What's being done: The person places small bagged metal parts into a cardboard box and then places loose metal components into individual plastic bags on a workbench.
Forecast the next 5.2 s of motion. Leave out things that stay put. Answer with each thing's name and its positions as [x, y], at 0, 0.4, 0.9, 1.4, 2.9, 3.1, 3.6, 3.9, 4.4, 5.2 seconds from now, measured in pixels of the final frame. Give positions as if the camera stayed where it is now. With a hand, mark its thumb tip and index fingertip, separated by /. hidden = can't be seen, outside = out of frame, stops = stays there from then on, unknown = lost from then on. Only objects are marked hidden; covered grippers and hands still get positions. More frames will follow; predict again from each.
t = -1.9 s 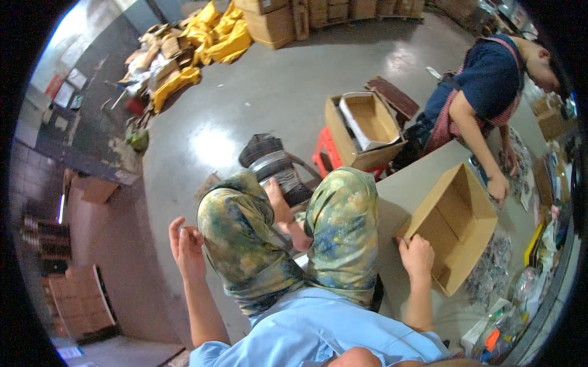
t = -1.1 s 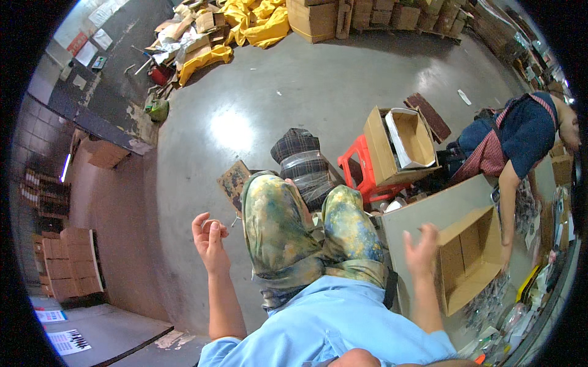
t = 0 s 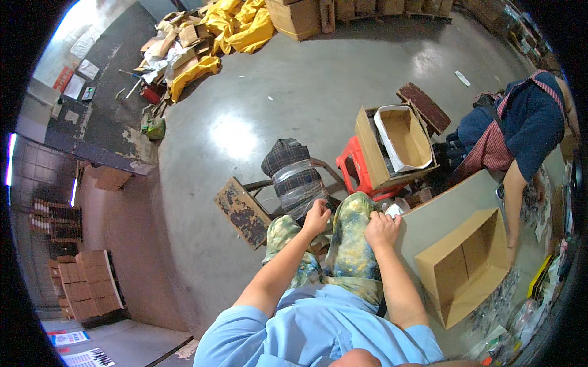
shallow open cardboard box: [464, 265] [464, 265] [464, 265] [464, 265] [464, 265] [464, 265] [464, 265] [464, 265] [464, 265] [357, 296]
left hand: [328, 211]/[321, 202] [298, 229]/[290, 222] [351, 196]/[351, 189] [308, 220]/[307, 215] [418, 231]/[431, 222] [424, 233]/[435, 222] [417, 217]/[432, 208] [357, 177]/[365, 165] [300, 193]/[304, 186] [277, 262]/[284, 256]
right hand: [376, 219]/[374, 220] [368, 220]/[369, 219] [364, 216]/[365, 216] [363, 214]/[365, 216] [362, 210]/[364, 207] [362, 207]/[363, 200] [360, 217]/[365, 212] [365, 224]/[369, 226] [374, 216]/[376, 216] [298, 330]/[302, 336]

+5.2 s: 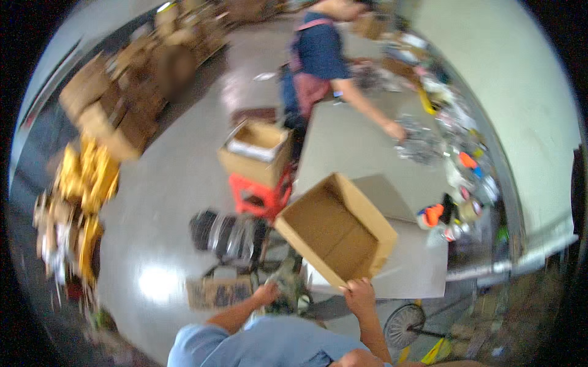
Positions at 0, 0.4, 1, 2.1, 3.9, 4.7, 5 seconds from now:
shallow open cardboard box: [336, 231] [320, 264] [247, 267] [160, 220] [238, 53] [308, 34] [333, 43]
left hand: [278, 291]/[277, 284] [245, 322]/[243, 324] [228, 331]/[227, 330] [126, 262]/[132, 261] [216, 71]/[219, 74] [289, 31]/[293, 32] [315, 36]/[320, 37]
right hand: [343, 290]/[351, 289] [346, 311]/[355, 309] [270, 302]/[278, 300] [159, 244]/[166, 244] [226, 62]/[229, 64] [305, 39]/[313, 37] [335, 63]/[344, 67]

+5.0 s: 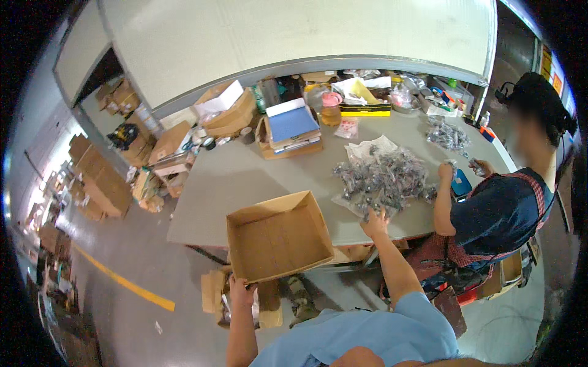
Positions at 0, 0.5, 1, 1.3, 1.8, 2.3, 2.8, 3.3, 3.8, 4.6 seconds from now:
shallow open cardboard box: [279, 237] [291, 203] stops
small clear bag of metal parts: [369, 215] [368, 210] [286, 185] [286, 185] [286, 185] [262, 195] [263, 191] [263, 191] [263, 191] hidden
small clear bag of metal parts: hidden hidden [348, 213] [345, 206] [341, 194] [326, 198] [283, 215] [290, 206] [280, 200] hidden
small clear bag of metal parts: hidden hidden hidden hidden hidden hidden hidden hidden [351, 185] [331, 177]
left hand: [245, 280]/[237, 269] [249, 222]/[238, 206] [266, 201]/[262, 190] [266, 205]/[262, 193] [274, 211]/[275, 201] [281, 203]/[287, 197] [282, 206]/[290, 207] [296, 194]/[305, 191] [280, 204]/[275, 195] [294, 182]/[299, 182]
right hand: [362, 225]/[371, 208] [376, 210]/[375, 209] [346, 205]/[349, 192] [345, 214]/[351, 202] [348, 186]/[349, 179] [332, 194]/[331, 187] [321, 177]/[324, 178] [335, 201]/[336, 194] [351, 190]/[354, 188] [335, 183]/[338, 181]

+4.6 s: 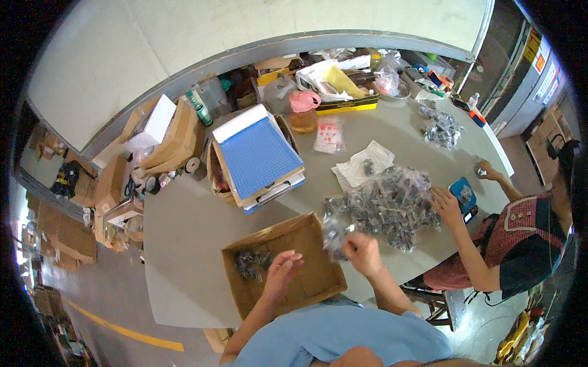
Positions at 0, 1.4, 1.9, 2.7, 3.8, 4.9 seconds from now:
small clear bag of metal parts: hidden [303, 249] [281, 268] hidden hidden hidden
small clear bag of metal parts: hidden hidden [361, 199] [293, 272] hidden hidden
small clear bag of metal parts: hidden hidden hidden hidden [377, 222] [297, 278]
left hand: [291, 261]/[295, 254] [292, 257]/[295, 250] [293, 283]/[286, 268] [296, 279]/[295, 268] [307, 281]/[302, 268] [295, 268]/[296, 261]
right hand: [344, 246]/[346, 243] [314, 254]/[311, 248] [360, 197]/[364, 195] [343, 224]/[344, 217] [366, 225]/[375, 218] [363, 222]/[367, 211]

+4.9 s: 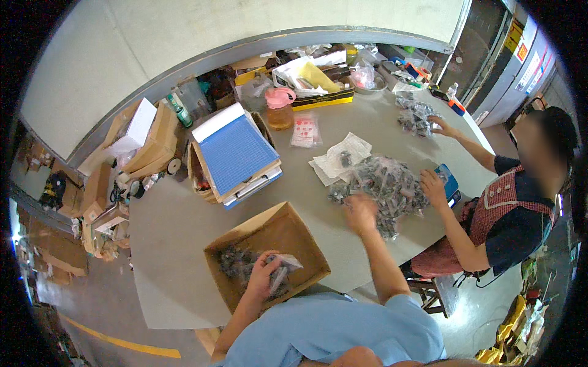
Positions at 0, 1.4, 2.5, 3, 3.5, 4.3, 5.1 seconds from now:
small clear bag of metal parts: hidden [296, 253] [284, 260] hidden hidden hidden hidden
small clear bag of metal parts: hidden hidden [345, 195] [299, 259] [280, 260] hidden hidden
small clear bag of metal parts: hidden hidden hidden hidden [339, 200] [281, 259] [281, 258]
left hand: [278, 260]/[279, 254] [312, 263]/[303, 244] [284, 276]/[273, 266] [283, 255]/[295, 252] [279, 276]/[274, 267] [286, 261]/[286, 254] [288, 283]/[283, 268]
right hand: [344, 212]/[348, 201] [304, 234]/[303, 232] [350, 192]/[350, 188] [321, 220]/[325, 217] [339, 208]/[345, 197] [354, 231]/[367, 220] [381, 235]/[395, 224]

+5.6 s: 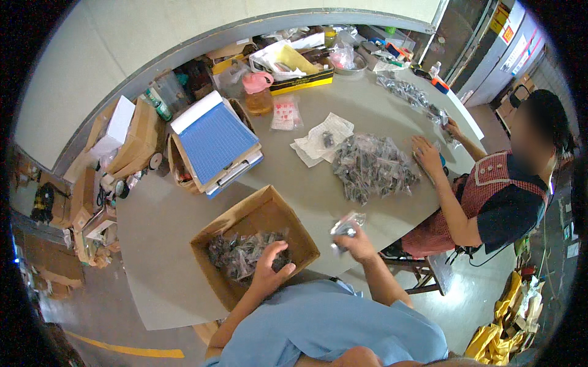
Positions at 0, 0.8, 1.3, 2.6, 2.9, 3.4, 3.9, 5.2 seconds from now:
small clear bag of metal parts: [346, 229] [270, 244] hidden hidden hidden hidden hidden hidden
small clear bag of metal parts: hidden [360, 215] [305, 239] hidden hidden hidden hidden hidden
small clear bag of metal parts: hidden hidden hidden [328, 217] [266, 240] [264, 245] hidden hidden
small clear bag of metal parts: hidden hidden hidden [367, 212] [367, 212] [371, 182] [363, 206] hidden
left hand: [292, 268]/[286, 249] [271, 260]/[256, 237] [284, 236]/[296, 222] [289, 250]/[282, 230] [274, 240]/[273, 231] [271, 261]/[259, 242] [274, 269]/[273, 252] [215, 246]/[195, 234]
right hand: [335, 237]/[337, 225] [365, 200]/[371, 197] [312, 238]/[314, 233] [340, 214]/[320, 210] [330, 221]/[331, 208] [366, 183]/[376, 176] [368, 197]/[361, 197] [318, 205]/[314, 197]

